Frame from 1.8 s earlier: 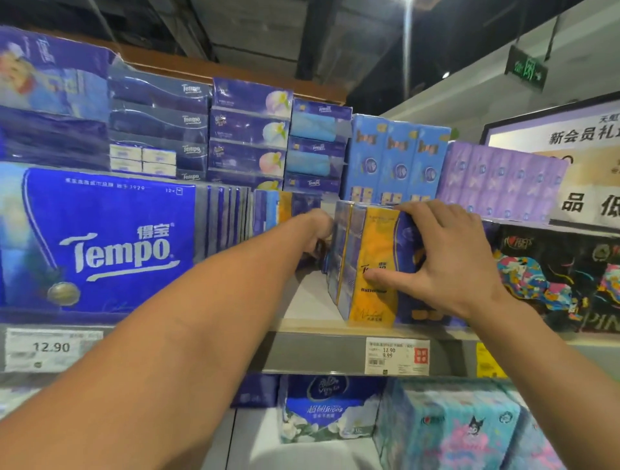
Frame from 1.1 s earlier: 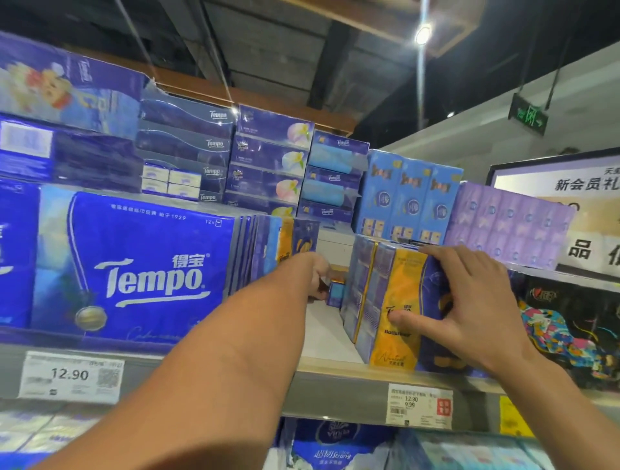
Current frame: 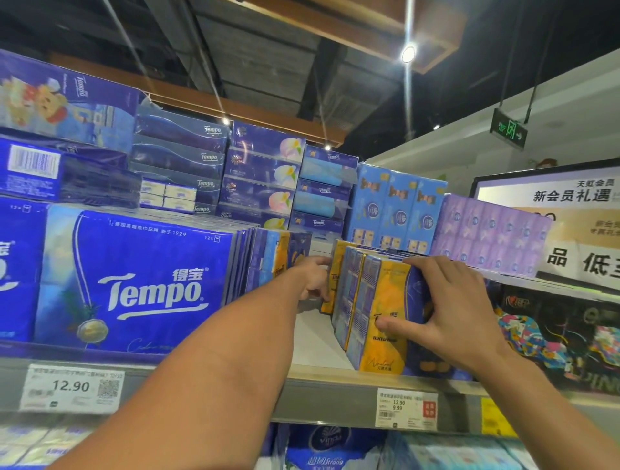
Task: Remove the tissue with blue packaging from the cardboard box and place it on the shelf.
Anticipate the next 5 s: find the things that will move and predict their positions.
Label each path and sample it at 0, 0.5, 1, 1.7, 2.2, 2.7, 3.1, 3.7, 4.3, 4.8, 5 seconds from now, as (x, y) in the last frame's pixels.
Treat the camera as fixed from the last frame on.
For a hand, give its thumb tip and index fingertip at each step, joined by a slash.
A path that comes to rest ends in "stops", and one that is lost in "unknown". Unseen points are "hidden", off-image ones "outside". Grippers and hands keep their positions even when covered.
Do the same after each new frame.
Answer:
yellow and blue Tempo tissue pack: (283, 252) (275, 253) (306, 271) (331, 271) (331, 275) hidden hidden hidden hidden hidden hidden
left hand: (326, 299)/(338, 266) (317, 233)/(327, 231) (305, 254)/(303, 232) (331, 269)/(334, 247) (339, 253)/(343, 259) (353, 303)/(338, 281) unknown
right hand: (379, 316)/(405, 263) (377, 321)/(400, 265) (381, 323)/(402, 269) (379, 322)/(402, 265) (383, 326)/(404, 265) (425, 387)/(444, 292) unknown

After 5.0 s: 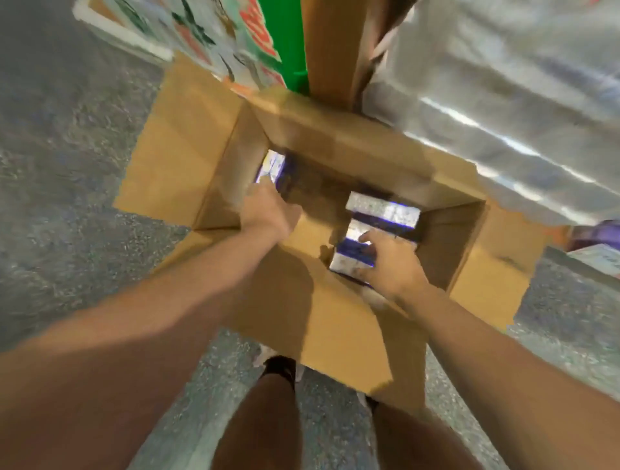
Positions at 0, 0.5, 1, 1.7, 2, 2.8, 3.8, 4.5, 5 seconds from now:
yellow and blue Tempo tissue pack: (273, 171) (284, 180) (306, 203) outside hidden hidden hidden hidden hidden
blue Tempo tissue pack: (353, 266) (345, 262) (342, 258) (202, 246) hidden hidden hidden hidden hidden
left hand: (297, 205)/(276, 188) (277, 205)/(265, 187) (297, 205)/(280, 198) unknown

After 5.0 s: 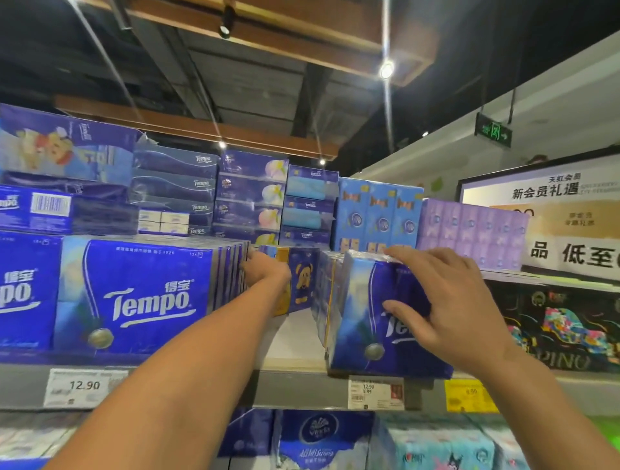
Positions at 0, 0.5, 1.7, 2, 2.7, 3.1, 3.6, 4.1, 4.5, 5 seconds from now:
blue Tempo tissue pack: (389, 315) (390, 311) (337, 298) (277, 299) (275, 285) (276, 288) (269, 293) stops
left hand: (274, 268)/(256, 259) (281, 263)/(270, 252) (296, 246)/(303, 251) (249, 263)/(244, 247) (271, 332)/(275, 311) (271, 339)/(269, 315) (307, 353)/(319, 337) unknown
right hand: (388, 301)/(387, 251) (379, 297)/(380, 251) (319, 279)/(330, 229) (288, 294)/(293, 236) (288, 269)/(279, 231) (290, 266)/(286, 245) (311, 326)/(320, 285) unknown

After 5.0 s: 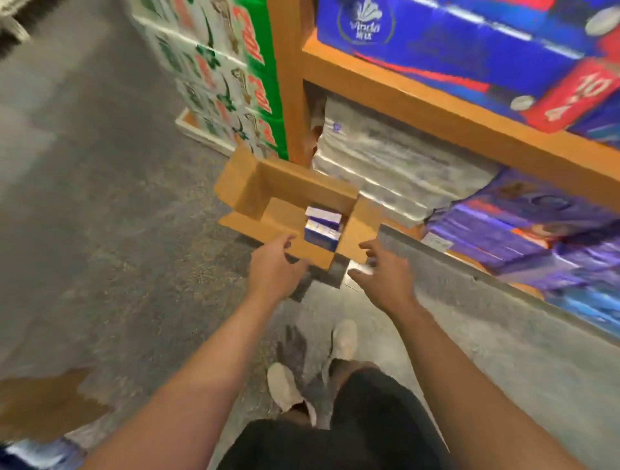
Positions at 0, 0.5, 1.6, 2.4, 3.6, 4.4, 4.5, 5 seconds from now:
blue Tempo tissue pack: (322, 235) (320, 219) (227, 179) hidden hidden hidden hidden hidden
blue Tempo tissue pack: (324, 217) (322, 207) (236, 151) hidden hidden hidden hidden hidden
left hand: (312, 257)/(296, 233) (314, 208)/(312, 200) (214, 160)/(207, 140) unknown
right hand: (347, 271)/(358, 247) (319, 221)/(324, 214) (235, 180)/(232, 159) unknown

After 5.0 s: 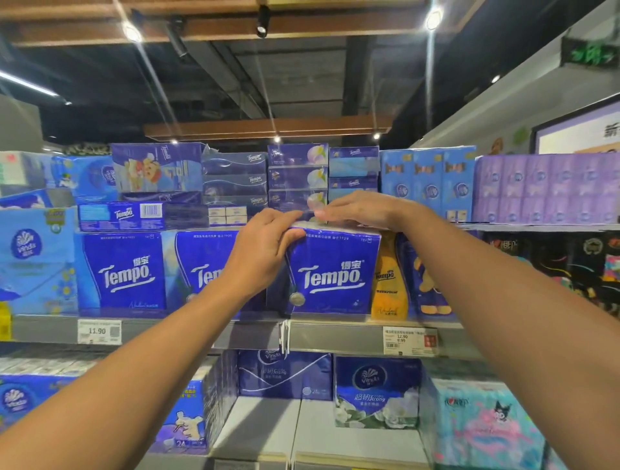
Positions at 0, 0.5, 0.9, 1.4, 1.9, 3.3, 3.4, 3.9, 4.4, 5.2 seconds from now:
left hand: (298, 228)/(295, 212) (309, 264)/(292, 223) (307, 263)/(289, 215) (307, 328)/(295, 293) outside outside outside outside outside outside
right hand: (317, 211)/(325, 224) (328, 263)/(319, 236) (325, 270)/(317, 238) (310, 314)/(326, 256) outside outside outside outside outside outside

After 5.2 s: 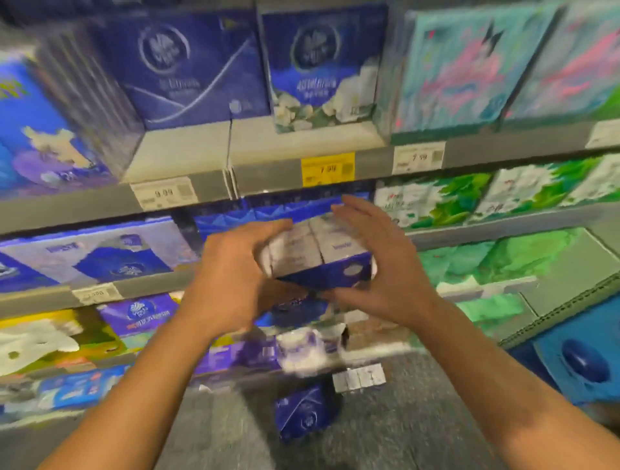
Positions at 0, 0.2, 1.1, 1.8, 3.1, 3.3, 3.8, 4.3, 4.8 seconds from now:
blue floral Vinda tissue pack: (312, 264) (302, 98) (300, 110) stops
dark blue Vinda tissue pack: (306, 410) (306, 410) (306, 410) (305, 412) outside outside outside (83, 333) (12, 266)
dark blue Vinda tissue pack: (359, 381) (359, 381) (359, 381) (357, 385) (292, 414) (233, 394) (118, 260) (45, 211) (149, 243)
left hand: (313, 299)/(299, 228) (309, 147)/(249, 19) (293, 174)/(271, 136) (311, 415)/(305, 392) outside/(169, 445) outside/(42, 458) outside (22, 279)/(52, 279) (15, 290)/(54, 282)
right hand: (320, 287)/(331, 215) (321, 125)/(349, 52) (353, 173)/(360, 147) (348, 405)/(347, 380) (272, 412)/(305, 382) (197, 408)/(243, 368) (50, 357)/(91, 240) outside (10, 178)/(182, 162)

